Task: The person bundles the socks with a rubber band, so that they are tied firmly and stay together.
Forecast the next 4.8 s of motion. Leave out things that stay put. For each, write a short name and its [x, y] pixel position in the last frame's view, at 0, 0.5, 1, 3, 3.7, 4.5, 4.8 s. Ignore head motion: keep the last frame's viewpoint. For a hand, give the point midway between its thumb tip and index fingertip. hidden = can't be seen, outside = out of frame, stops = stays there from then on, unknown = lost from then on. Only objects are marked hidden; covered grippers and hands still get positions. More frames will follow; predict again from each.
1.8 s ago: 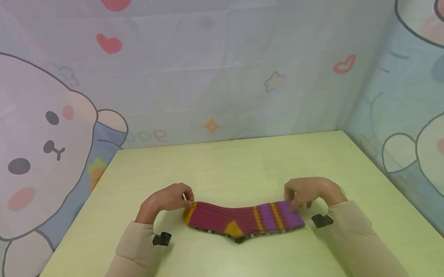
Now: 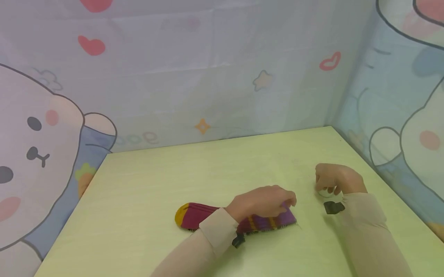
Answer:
stacked pair of socks (maroon-purple striped and dark): [239, 220] [239, 220] [239, 219] [231, 224] stops
thin white rubber band: [325, 193] [325, 193] hidden hidden [297, 167] [300, 153] [296, 155]
left hand: [283, 204] [281, 206] [281, 208] [263, 208] stops
right hand: [316, 182] [321, 186] [319, 189] [315, 184] [293, 165] [288, 148] [285, 151]

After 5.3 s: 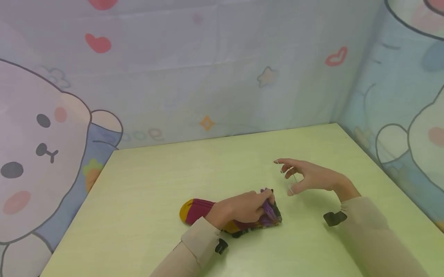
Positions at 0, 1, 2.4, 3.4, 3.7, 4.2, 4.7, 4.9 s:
thin white rubber band: [294, 178] [273, 202] [268, 205] [271, 208] [270, 211] [269, 209] [271, 209] [273, 212]
left hand: [264, 204] [262, 201] [262, 196] [265, 203] [261, 208] [260, 212] stops
right hand: [276, 174] [262, 197] [266, 204] [268, 205] [267, 206] [272, 204] [274, 205] [270, 203]

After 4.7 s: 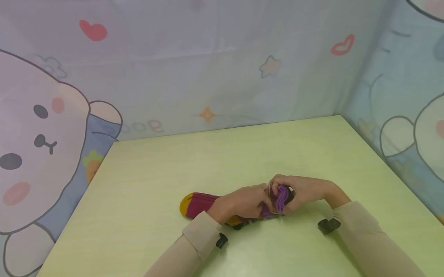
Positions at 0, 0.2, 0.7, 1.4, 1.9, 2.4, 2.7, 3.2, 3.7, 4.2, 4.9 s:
thin white rubber band: [271, 202] [273, 205] [274, 203] [278, 195] [278, 195] [279, 196] [277, 192] [282, 194] [285, 178] [283, 186] [291, 184]
left hand: [263, 205] [263, 204] [262, 194] [275, 191] [273, 197] [272, 200] [271, 195] [266, 197] [266, 195] stops
right hand: [274, 198] [270, 196] [269, 184] [266, 173] [268, 175] [269, 187] [271, 190] [291, 203] [297, 173] [288, 188] [287, 169]

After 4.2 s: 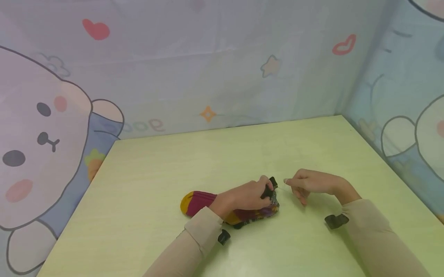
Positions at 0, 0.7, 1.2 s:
right hand: [288, 187] [287, 168] unknown

